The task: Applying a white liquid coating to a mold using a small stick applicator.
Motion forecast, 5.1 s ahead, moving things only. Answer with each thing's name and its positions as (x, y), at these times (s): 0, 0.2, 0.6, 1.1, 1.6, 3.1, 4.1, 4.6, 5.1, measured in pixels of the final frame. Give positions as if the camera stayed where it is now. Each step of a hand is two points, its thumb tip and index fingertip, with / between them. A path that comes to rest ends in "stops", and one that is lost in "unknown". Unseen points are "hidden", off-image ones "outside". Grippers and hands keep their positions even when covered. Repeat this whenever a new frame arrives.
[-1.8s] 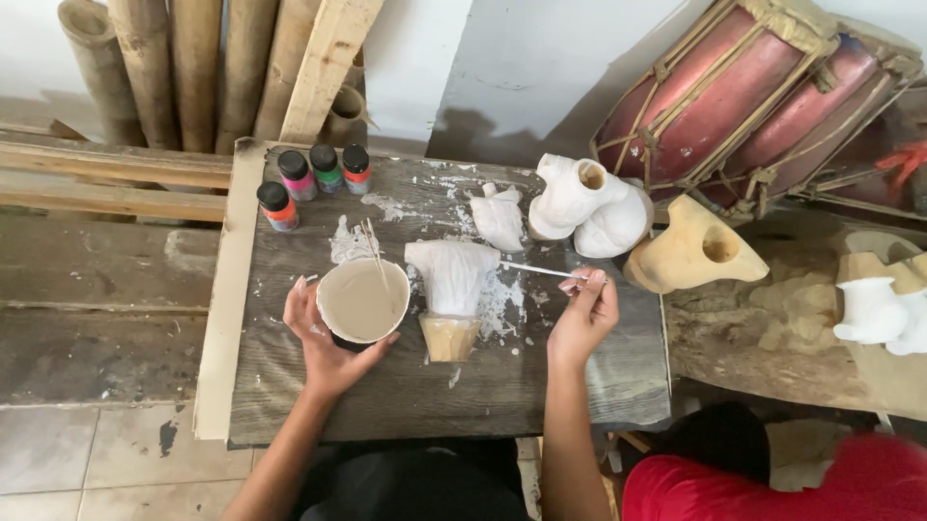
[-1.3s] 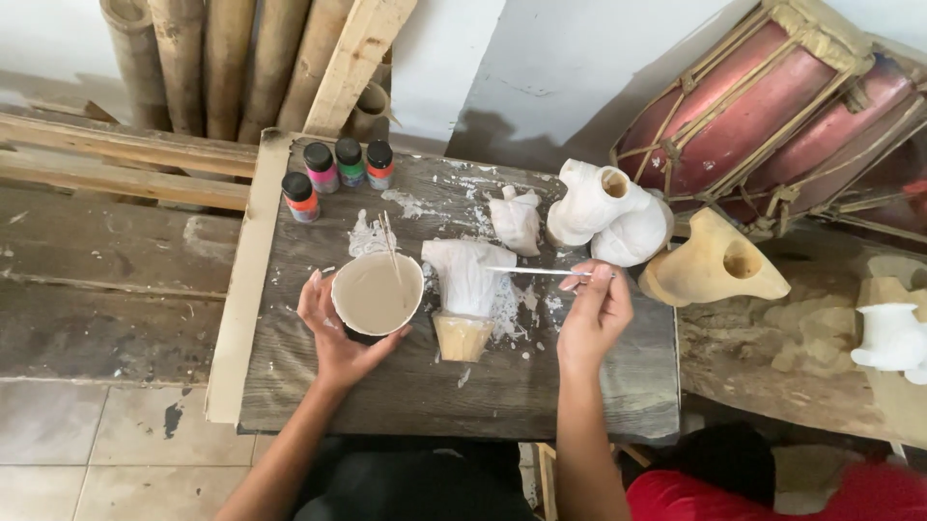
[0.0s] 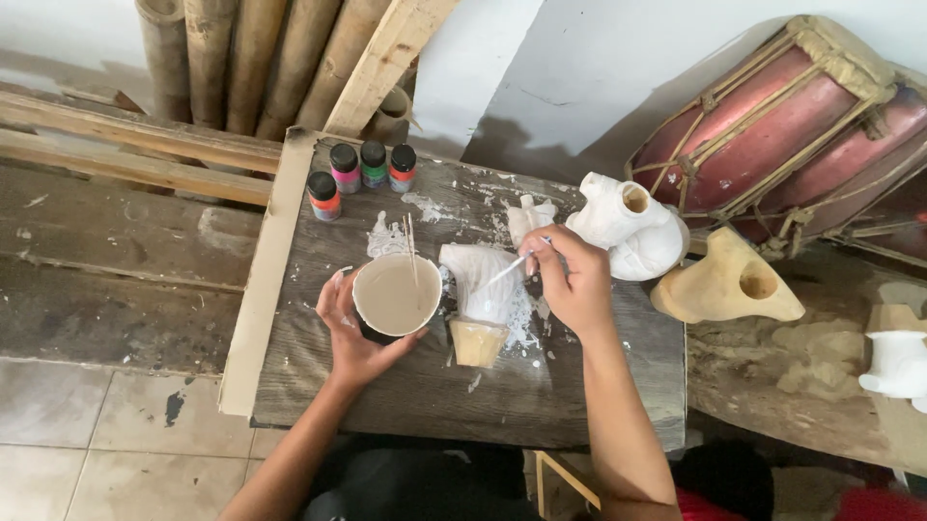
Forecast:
thin white applicator stick: (513, 266) (528, 272) (529, 253) (539, 263) (540, 316) (421, 301) stops
left hand: (424, 334)/(344, 277) (422, 333)/(334, 281) (421, 332)/(334, 282) (424, 332)/(356, 278) (420, 333)/(350, 280) (419, 332)/(331, 284) stops
right hand: (533, 235)/(518, 256) (565, 236)/(545, 259) (586, 236)/(558, 250) (606, 270)/(583, 268) (608, 311)/(590, 315) (535, 343)/(524, 328) (459, 373)/(503, 359) (457, 362)/(511, 359) (499, 375)/(528, 373)

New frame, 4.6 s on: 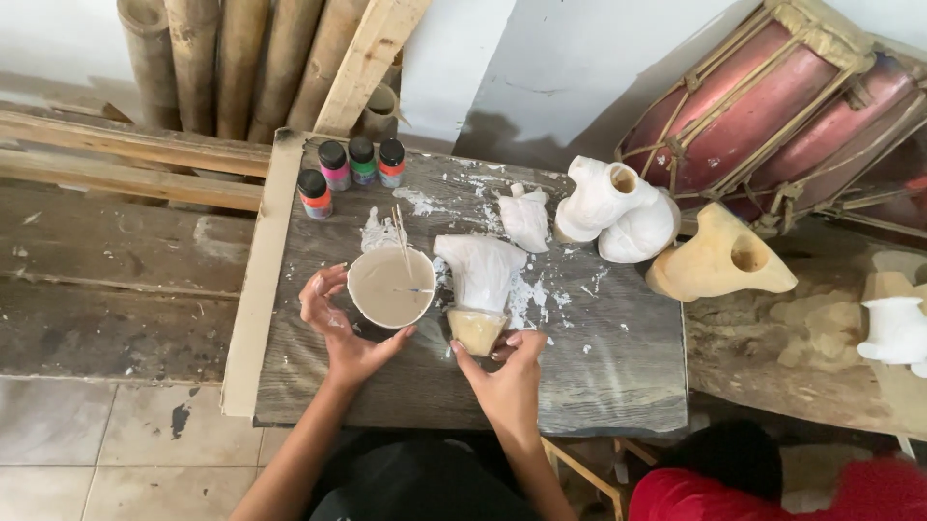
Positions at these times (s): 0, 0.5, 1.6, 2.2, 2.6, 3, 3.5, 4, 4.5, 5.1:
partly coated tan torso mold: (479, 288) (480, 291) (504, 282) (496, 277) (487, 275) (468, 278) (487, 273) (482, 271) (469, 268) (449, 247)
left hand: (410, 326)/(322, 282) (410, 329)/(319, 280) (410, 330)/(319, 280) (409, 329)/(319, 280) (410, 330)/(320, 282) (407, 332)/(320, 282) (369, 334)/(319, 285) (353, 329)/(311, 285) stops
right hand: (455, 348)/(508, 342) (497, 358)/(525, 355) (525, 349)/(478, 342) (519, 345)/(479, 334) (509, 343)/(471, 335) (482, 344)/(474, 339) (489, 346)/(484, 344) (487, 343)/(496, 343) (471, 342)/(500, 339) (522, 320)/(538, 309)

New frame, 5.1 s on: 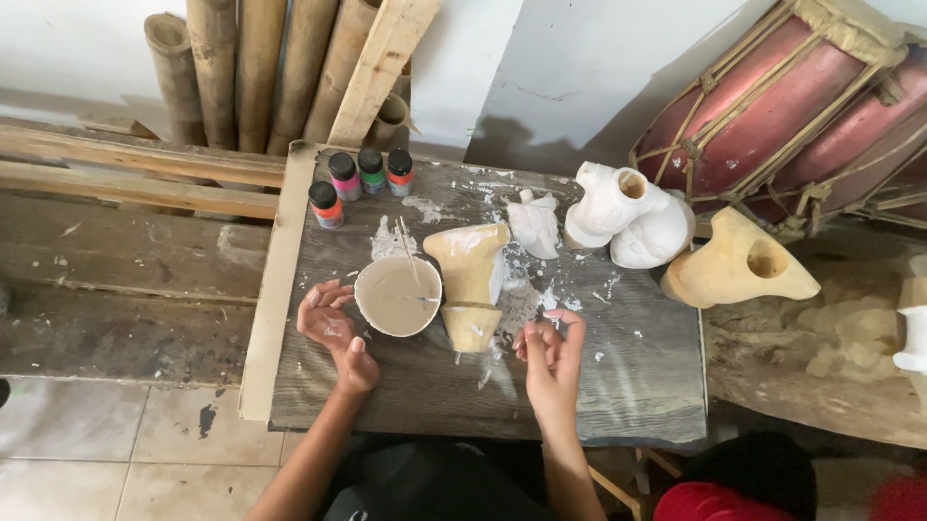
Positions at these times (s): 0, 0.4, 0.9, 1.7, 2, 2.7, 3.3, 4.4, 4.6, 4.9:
thin white applicator stick: (423, 300) (423, 300) (423, 300) (441, 300) (446, 292) (453, 292) (460, 295) (522, 265) (525, 250) (522, 292)
pair of thin wooden stirring sticks: (408, 252) (408, 252) (408, 252) (469, 304) (485, 301) (472, 291) (453, 372) (374, 309) stops
left hand: (356, 338)/(319, 297) (403, 354)/(325, 298) (426, 330)/(324, 285) (421, 322)/(342, 310) (427, 323)/(351, 309) (435, 319)/(356, 314) (430, 314)/(361, 318) (422, 302)/(344, 271) (423, 309)/(330, 279) (422, 315)/(328, 282)
right hand: (530, 330)/(545, 318) (540, 306)/(547, 294) (484, 304)/(485, 300) (432, 307)/(455, 295) (450, 297)/(484, 307) (449, 302)/(452, 293) (451, 296)/(443, 293) (580, 257)/(566, 262) (579, 250)/(565, 253) (572, 291)/(557, 292)

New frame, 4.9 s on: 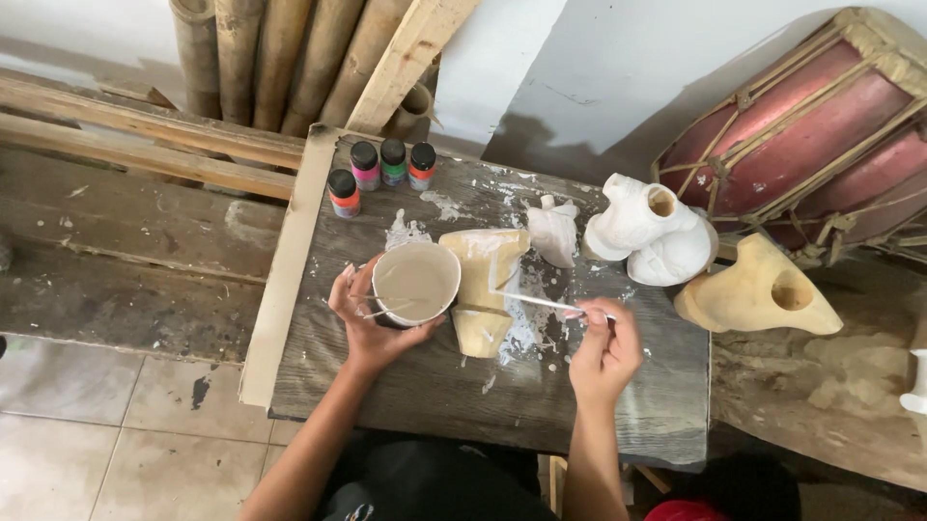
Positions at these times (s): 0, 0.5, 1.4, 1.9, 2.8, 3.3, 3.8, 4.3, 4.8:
thin white applicator stick: (543, 302) (556, 271) (549, 281) (552, 315) (548, 323) (548, 258) (542, 329) (547, 317) (554, 302)
left hand: (438, 316)/(347, 276) (441, 316)/(355, 277) (441, 316)/(365, 271) (441, 318)/(358, 277) (445, 317)/(370, 272) (444, 316)/(362, 277) (439, 320)/(357, 280) (444, 316)/(374, 271) (442, 319)/(374, 274)
right hand: (597, 307)/(581, 307) (610, 275)/(593, 276) (604, 286)/(586, 286) (604, 322)/(587, 321) (604, 334)/(585, 335) (597, 274)/(581, 273) (586, 342)/(570, 342) (605, 321)/(585, 326) (607, 301)/(590, 306)

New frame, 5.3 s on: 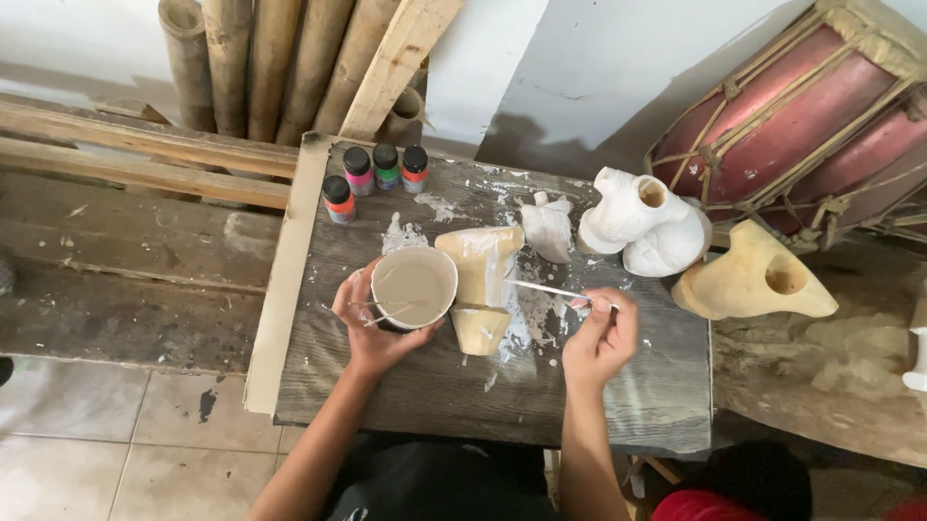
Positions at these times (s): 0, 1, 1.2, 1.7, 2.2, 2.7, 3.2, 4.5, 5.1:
white paper cup: (413, 288) (414, 289) (413, 289) (413, 290) (418, 292) (440, 297) (442, 300) (414, 266) (408, 278)
thin white applicator stick: (553, 291) (542, 279) (553, 273) (547, 281) (539, 282) (487, 316) (506, 318) (548, 260) (538, 301)
pair of thin wooden stirring sticks: (385, 311) (383, 312) (385, 312) (384, 313) (391, 321) (438, 384) (445, 393) (380, 289) (378, 302)
left hand: (437, 319)/(364, 281) (438, 320)/(362, 280) (438, 320)/(356, 281) (436, 320)/(355, 285) (444, 320)/(363, 284) (449, 329)/(403, 324) (436, 335)/(399, 324) (440, 303)/(353, 258) (434, 310)/(377, 261)
right hand: (605, 296)/(588, 298) (588, 287)/(571, 288) (601, 281)/(583, 282) (588, 287)/(573, 290) (591, 288)/(572, 290) (502, 300)/(491, 304) (533, 318)/(519, 309) (615, 262)/(595, 266) (604, 299)/(584, 303)

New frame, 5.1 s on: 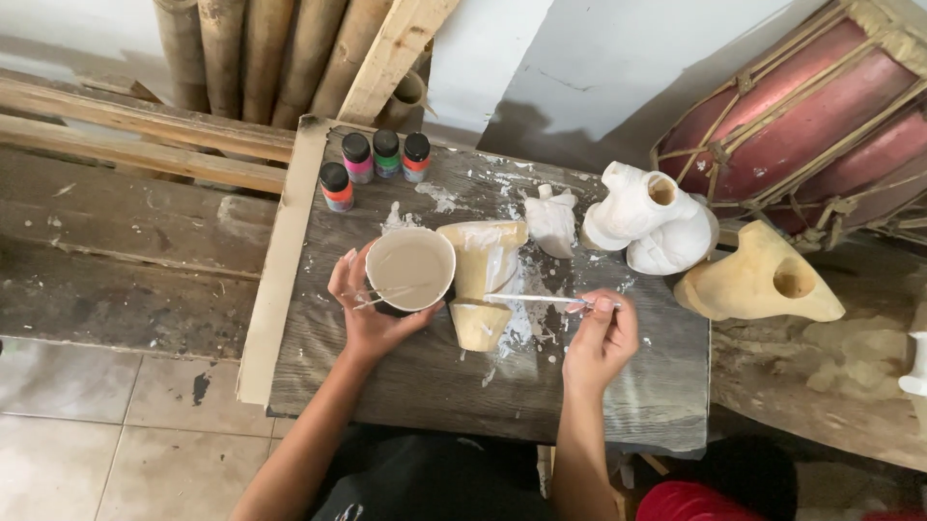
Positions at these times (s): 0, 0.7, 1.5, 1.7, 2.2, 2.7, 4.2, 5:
thin white applicator stick: (542, 298) (556, 302) (554, 287) (558, 281) (540, 278) (521, 292) (527, 274) (533, 278)
right hand: (610, 299)/(589, 302) (629, 302)/(610, 304) (624, 287)/(604, 292) (628, 282)/(610, 284) (585, 290)/(579, 284) (557, 308)/(560, 303) (559, 292)/(556, 288) (574, 298)/(565, 294)

